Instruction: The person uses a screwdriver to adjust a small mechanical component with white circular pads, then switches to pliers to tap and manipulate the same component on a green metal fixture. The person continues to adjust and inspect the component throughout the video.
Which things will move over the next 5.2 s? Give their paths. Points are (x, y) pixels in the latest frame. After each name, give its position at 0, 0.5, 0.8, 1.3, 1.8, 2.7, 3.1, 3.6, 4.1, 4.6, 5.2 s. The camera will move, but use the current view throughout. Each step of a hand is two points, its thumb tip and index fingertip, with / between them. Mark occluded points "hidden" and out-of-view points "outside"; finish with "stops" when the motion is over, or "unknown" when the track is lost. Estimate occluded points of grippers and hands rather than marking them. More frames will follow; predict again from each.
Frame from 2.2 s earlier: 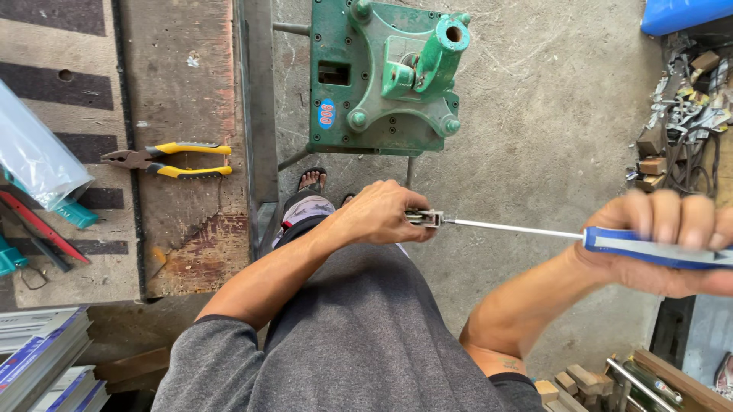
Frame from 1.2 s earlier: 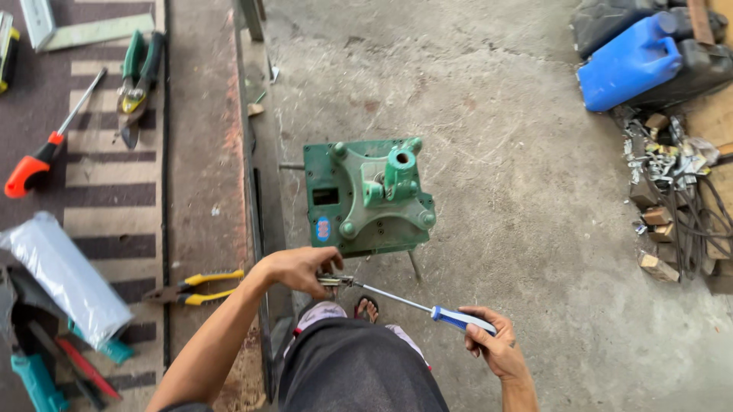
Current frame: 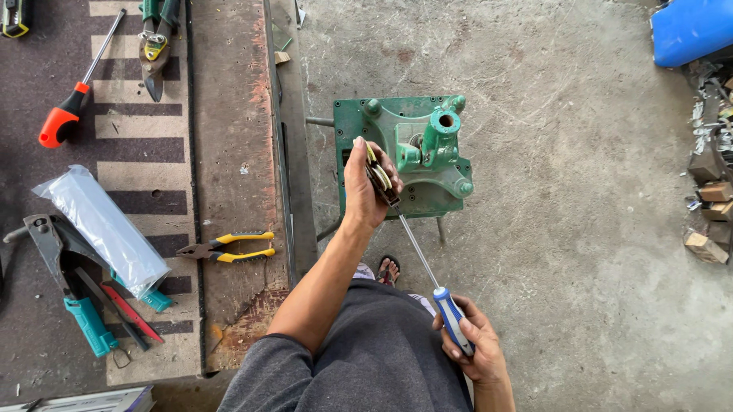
blue and white handled screwdriver: (443, 300) (450, 298) (452, 300) (459, 302) (453, 311) (452, 306) (463, 313) (441, 312) (464, 339) (447, 371) (430, 387)
metal roller assembly with two white wheels: (380, 177) (379, 176) (386, 177) (387, 183) (383, 186) (389, 181) (395, 180) (391, 180) (459, 210) (478, 251) (479, 254)
left hand: (357, 135)/(377, 151) (355, 140)/(378, 158) (368, 144)/(382, 158) (370, 150)/(379, 158) (367, 149)/(378, 166) (366, 149)/(386, 161) (371, 144)/(392, 158) (379, 146)/(390, 160) (458, 175)/(461, 186) (481, 221)/(485, 230) (481, 216)/(493, 237)
right hand: (463, 318)/(448, 294) (455, 321)/(457, 294) (461, 320)/(456, 296) (498, 314)/(463, 302) (486, 328)/(452, 310) (447, 324)/(461, 293) (485, 336)/(465, 304) (443, 338)/(460, 306) (444, 355)/(469, 335) (431, 387)/(450, 361) (442, 405)/(413, 377)

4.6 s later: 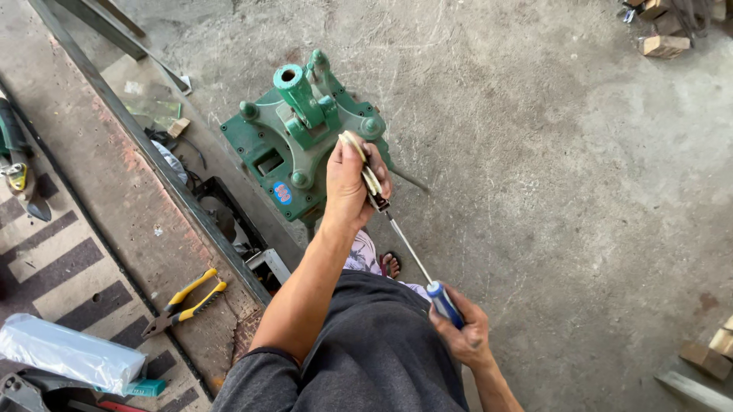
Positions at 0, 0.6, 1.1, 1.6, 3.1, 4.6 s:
blue and white handled screwdriver: (438, 293) (425, 315) (436, 309) (451, 292) (452, 299) (450, 308)
metal roller assembly with two white wheels: (366, 173) (367, 174) (372, 180) (397, 182) stops
left hand: (344, 146)/(363, 152) (341, 142)/(371, 153) (349, 147)/(373, 157) (384, 153)/(390, 160) (381, 147)/(392, 161) (378, 154)/(391, 166)
right hand: (431, 314)/(436, 283) (441, 322)/(408, 316) (470, 316)/(433, 299) (432, 308)/(448, 289) (452, 320)/(457, 297) (473, 332)/(457, 302)

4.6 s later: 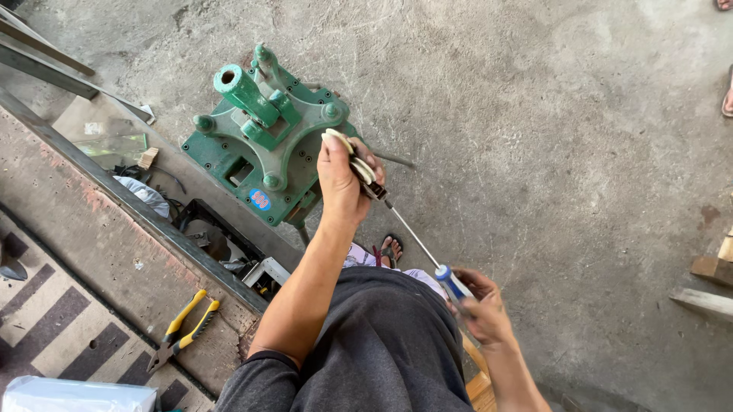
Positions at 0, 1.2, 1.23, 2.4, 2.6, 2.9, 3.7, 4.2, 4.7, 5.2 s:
blue and white handled screwdriver: (447, 277) (448, 264) (450, 261) (435, 229) (432, 224) (429, 228) (436, 253) (438, 255) (443, 268) (473, 274)
metal roller assembly with two white wheels: (359, 166) (372, 158) (372, 153) (349, 134) (351, 130) (351, 132) (339, 149) (332, 157) (329, 170) (346, 175)
left hand: (335, 139)/(354, 148) (357, 129)/(360, 134) (357, 125)/(360, 130) (319, 96)/(348, 115) (342, 100)/(350, 98) (334, 102)/(340, 106) (309, 114)/(332, 126) (300, 133)/(327, 137) (294, 161)/(327, 151) (310, 163)/(346, 155)
right hand: (473, 295)/(453, 270) (444, 265)/(448, 244) (440, 258)/(444, 238) unknown

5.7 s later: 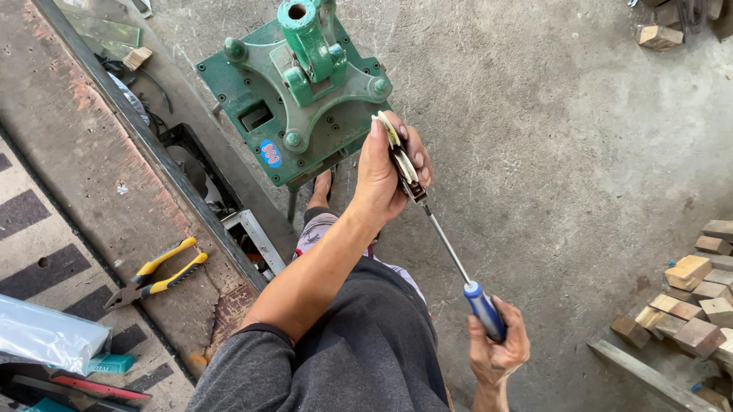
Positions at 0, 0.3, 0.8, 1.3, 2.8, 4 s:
blue and white handled screwdriver: (475, 295) (459, 296) (449, 302) (444, 311) (442, 288) (441, 299)
metal roller assembly with two white wheels: (401, 159) (399, 158) (395, 168) (403, 174) (402, 152) (417, 159)
left hand: (373, 123)/(401, 136) (371, 121)/(398, 134) (367, 137)/(395, 146) (375, 141)/(403, 152) (379, 112)/(403, 131) (410, 118)/(416, 132)
right hand: (473, 313)/(499, 297) (456, 323)/(470, 290) (444, 322)/(446, 299) (468, 314)/(433, 316) (433, 314)/(438, 290) (456, 296)/(433, 318)

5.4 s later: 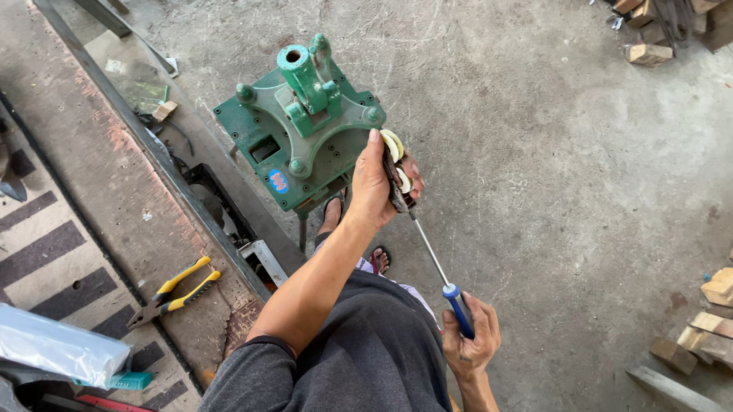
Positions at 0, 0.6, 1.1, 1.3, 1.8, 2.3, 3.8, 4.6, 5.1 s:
blue and white handled screwdriver: (452, 295) (448, 297) (442, 313) (444, 300) (444, 312) (441, 308) (442, 303) (447, 303) (441, 313)
metal roller assembly with two white wheels: (396, 172) (389, 166) (395, 175) (384, 167) (390, 175) (389, 175) (382, 176) stops
left hand: (369, 132)/(400, 153) (361, 126)/(394, 152) (370, 131)/(402, 160) (358, 125)/(390, 151) (362, 133)/(392, 154) (365, 135)/(398, 159) (350, 137)/(385, 159) stops
right hand: (445, 314)/(462, 296) (436, 324)/(452, 295) (474, 314)/(438, 319) (437, 335)/(446, 299) (463, 309)/(438, 315) (450, 320)/(435, 308) (472, 314)/(451, 304) (460, 325)/(454, 309) (454, 343)/(439, 320)

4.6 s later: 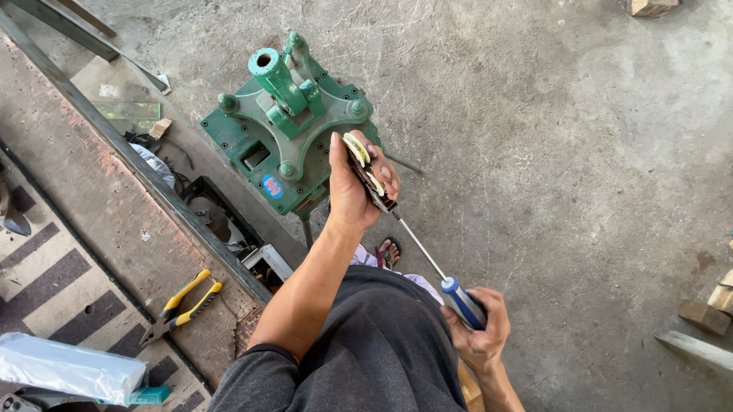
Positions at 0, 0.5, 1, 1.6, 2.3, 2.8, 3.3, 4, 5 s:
blue and white handled screwdriver: (451, 290) (446, 301) (445, 293) (443, 295) (453, 289) (446, 291) (443, 303) (446, 309) (449, 283)
left hand: (332, 136)/(369, 154) (330, 137)/(368, 156) (326, 137)/(364, 156) (321, 136)/(360, 155) (330, 139)/(367, 157) (326, 139)/(364, 158) (331, 141)/(368, 160) (337, 135)/(374, 159) (345, 127)/(382, 146)
right hand: (465, 311)/(460, 295) (460, 329)/(444, 307) (479, 304)/(454, 295) (455, 315)/(453, 299) (471, 304)/(469, 293) (447, 318)/(465, 298) (472, 319)/(443, 310) (482, 318)/(443, 319) (448, 303)/(462, 283)

